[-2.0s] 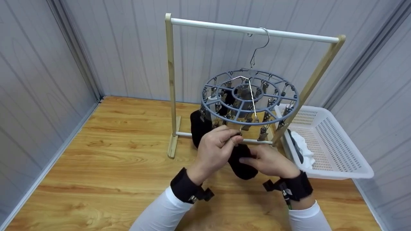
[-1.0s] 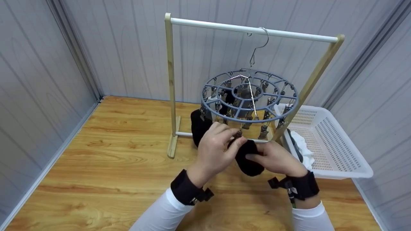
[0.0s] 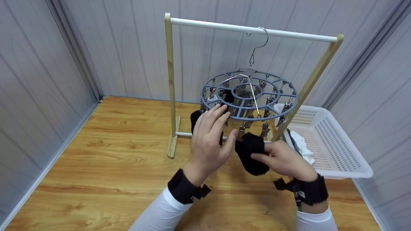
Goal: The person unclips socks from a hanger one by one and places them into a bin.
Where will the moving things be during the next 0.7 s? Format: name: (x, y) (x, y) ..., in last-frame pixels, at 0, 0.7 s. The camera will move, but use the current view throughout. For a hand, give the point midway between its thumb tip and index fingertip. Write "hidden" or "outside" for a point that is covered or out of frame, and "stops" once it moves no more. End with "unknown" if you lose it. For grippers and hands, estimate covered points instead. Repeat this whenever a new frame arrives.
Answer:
black sock: (252, 154) (281, 146)
right hand: (252, 158) (279, 146)

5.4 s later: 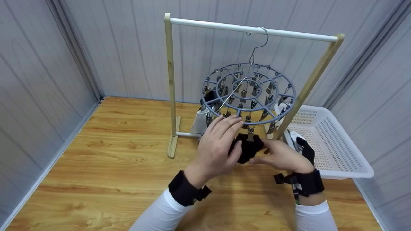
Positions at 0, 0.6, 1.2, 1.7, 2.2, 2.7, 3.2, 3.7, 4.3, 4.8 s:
black sock: (249, 148) (249, 147) (247, 152) (243, 154) (240, 155) (238, 155) (239, 156) stops
right hand: (248, 152) (243, 147) (241, 148) (238, 150) (235, 151) (234, 150) (234, 151) (234, 151) stops

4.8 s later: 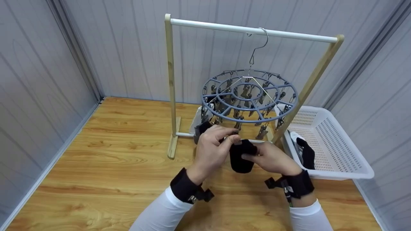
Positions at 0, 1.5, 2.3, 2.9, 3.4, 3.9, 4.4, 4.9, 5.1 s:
black sock: (242, 157) (252, 152) (266, 156) (296, 148) (313, 141) (312, 147) (308, 150) stops
left hand: (238, 132) (236, 129) (228, 119) (228, 121) (230, 122) (231, 122) (231, 123) stops
right hand: (237, 151) (251, 153) (265, 149) (293, 136) (313, 130) (310, 137) (307, 143) (317, 142) (317, 140)

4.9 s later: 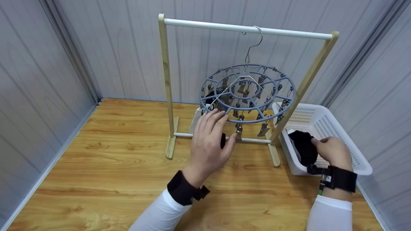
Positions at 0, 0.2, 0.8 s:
right hand: (314, 140) (315, 138) (306, 130)

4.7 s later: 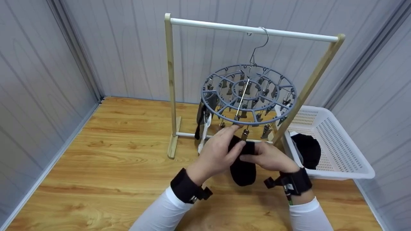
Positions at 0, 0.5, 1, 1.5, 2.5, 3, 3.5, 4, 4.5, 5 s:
black sock: (243, 164) (240, 166) (240, 166) (239, 166) (241, 166) (248, 159) (250, 161) (250, 161) (252, 161) (256, 161)
left hand: (241, 132) (241, 132) (241, 135) (240, 135) (238, 133) (238, 133) (240, 135) (239, 132) (232, 121) (234, 123)
right hand: (237, 156) (233, 157) (233, 160) (232, 160) (235, 160) (249, 158) (253, 157) (254, 157) stops

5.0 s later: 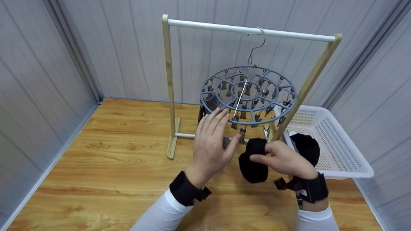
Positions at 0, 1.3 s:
black sock: (254, 161) (309, 140)
right hand: (254, 160) (315, 135)

